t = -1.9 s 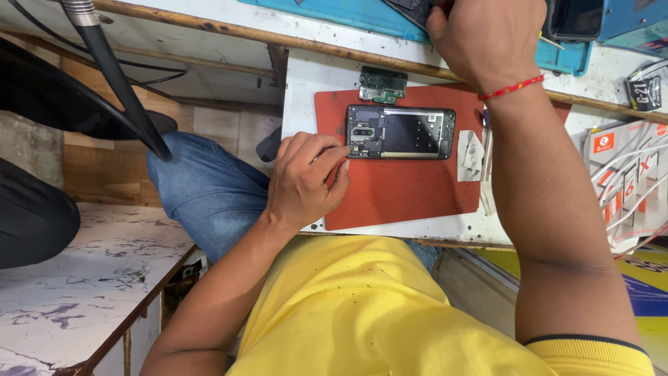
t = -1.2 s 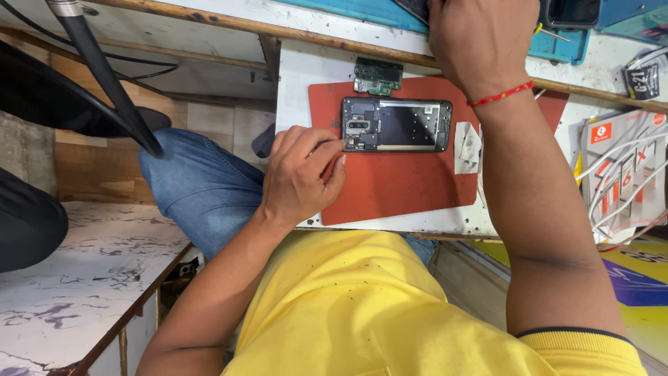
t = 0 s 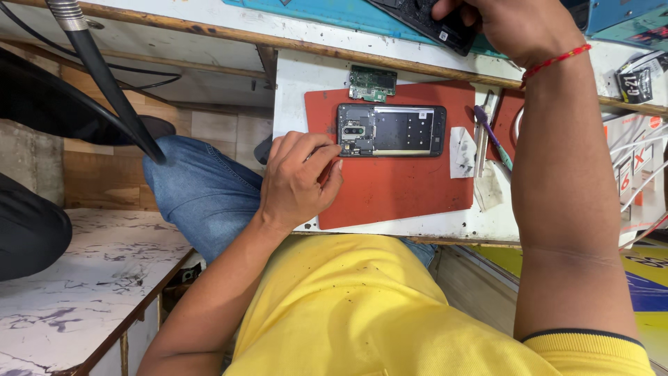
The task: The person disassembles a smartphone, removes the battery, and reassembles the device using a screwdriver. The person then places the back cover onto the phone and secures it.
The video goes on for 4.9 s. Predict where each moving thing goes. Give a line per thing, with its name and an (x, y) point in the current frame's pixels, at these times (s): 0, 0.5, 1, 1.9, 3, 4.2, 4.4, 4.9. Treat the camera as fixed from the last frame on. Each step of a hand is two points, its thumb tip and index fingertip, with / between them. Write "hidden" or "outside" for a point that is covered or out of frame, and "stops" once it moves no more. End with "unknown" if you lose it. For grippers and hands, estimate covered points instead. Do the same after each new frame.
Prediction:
yellow and black screwdriver: hidden (490, 11) hidden hidden (377, 139) (372, 152) (354, 140) (341, 141)
right hand: outside/(447, 13) outside/(473, 6) (407, 81)/(412, 78) (344, 146)/(341, 138) (386, 132)/(417, 132) (364, 147)/(373, 135) (362, 158)/(371, 137) (362, 150)/(354, 130)

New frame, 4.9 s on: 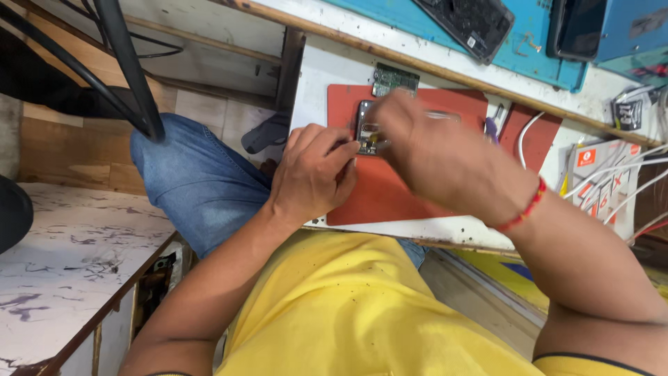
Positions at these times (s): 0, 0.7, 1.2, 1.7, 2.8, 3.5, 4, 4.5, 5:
yellow and black screwdriver: (375, 138) (386, 127) (378, 133) hidden hidden hidden hidden hidden hidden
black phone back cover: (469, 20) (469, 20) (469, 20) (469, 20) (469, 20) (469, 20) (469, 20) outside (468, 12)
left hand: (352, 162)/(356, 146) (348, 165)/(354, 152) (349, 163)/(353, 152) (348, 166)/(352, 157) (351, 164)/(353, 155) (350, 164)/(353, 155) (349, 165)/(351, 158) stops
right hand: (391, 150)/(386, 128) (393, 143)/(396, 119) (389, 137)/(390, 120) (522, 7)/(518, 2) (457, 7)/(456, 5) (466, 7)/(475, 4) (470, 7)/(476, 3) (469, 10)/(471, 3) (475, 17)/(474, 9)

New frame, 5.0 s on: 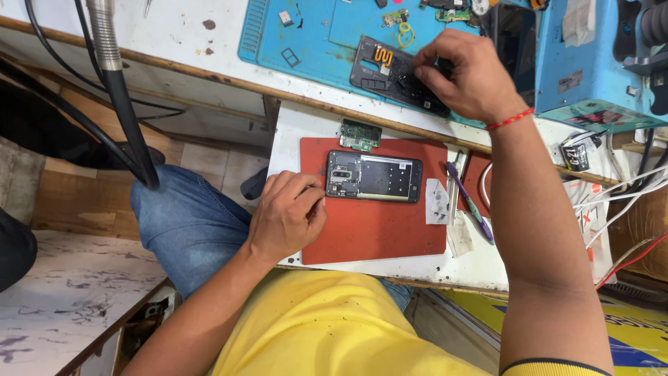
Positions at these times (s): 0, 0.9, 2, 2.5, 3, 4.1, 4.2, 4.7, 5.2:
yellow and black screwdriver: hidden hidden hidden hidden hidden (448, 199) (428, 204) (470, 154) (470, 155)
right hand: (421, 72)/(420, 66) (418, 91)/(418, 90) (440, 82)/(442, 79) (430, 169)/(435, 165) (419, 159)/(419, 154) (455, 191)/(486, 189) (424, 205)/(455, 199) (461, 152)/(499, 156) (457, 152)/(494, 158)

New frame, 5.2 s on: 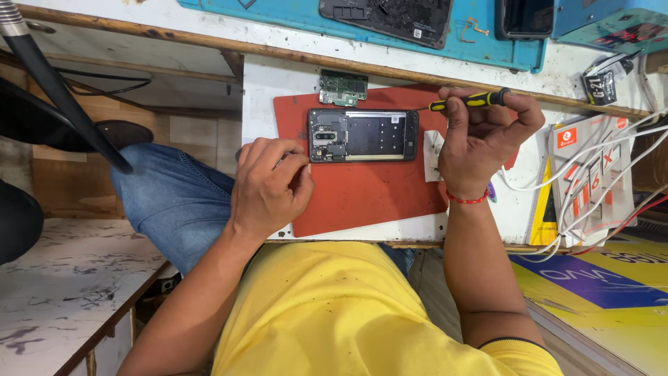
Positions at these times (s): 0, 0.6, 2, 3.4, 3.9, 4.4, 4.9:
yellow and black screwdriver: (468, 101) (464, 99) (455, 91) (441, 95) (471, 95) hidden hidden
right hand: (453, 100)/(496, 102) (448, 99)/(490, 97) (436, 104)/(446, 86) (430, 101)/(441, 82) (470, 26)/(498, 16) unknown

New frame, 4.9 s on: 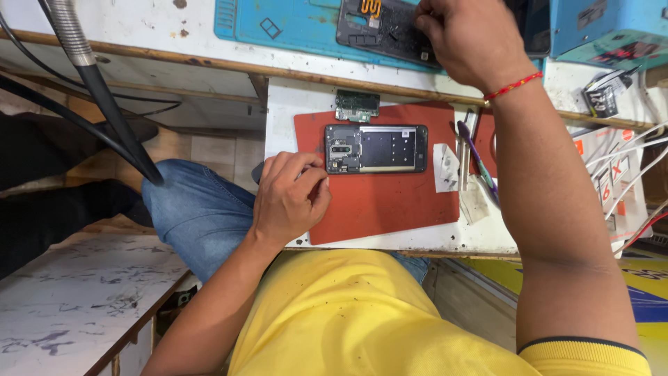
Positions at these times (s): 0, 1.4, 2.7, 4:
right hand: (425, 25)/(425, 20) (407, 27)/(410, 24) (392, 188)/(388, 183) (391, 186)/(394, 182)

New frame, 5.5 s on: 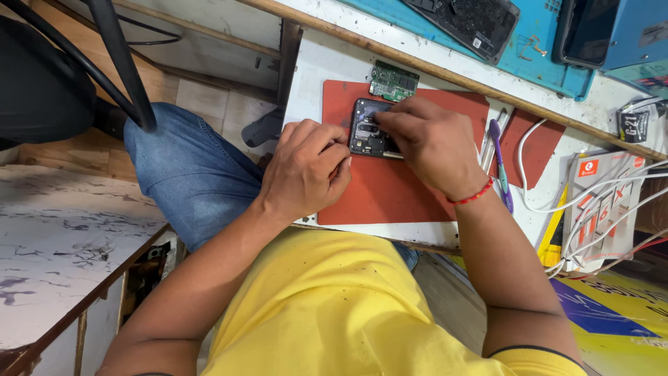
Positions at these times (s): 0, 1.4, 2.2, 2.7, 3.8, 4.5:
yellow and black screwdriver: hidden (437, 132) (436, 132) (415, 117) hidden (401, 123)
left hand: (347, 160)/(342, 157) (346, 167)/(358, 142) (346, 168)/(358, 142) (343, 168)/(355, 143) stops
right hand: (391, 128)/(383, 118) (416, 133)/(467, 133) (413, 132)/(463, 131) (385, 125)/(415, 112) (394, 126)/(405, 104) (400, 131)/(411, 102)

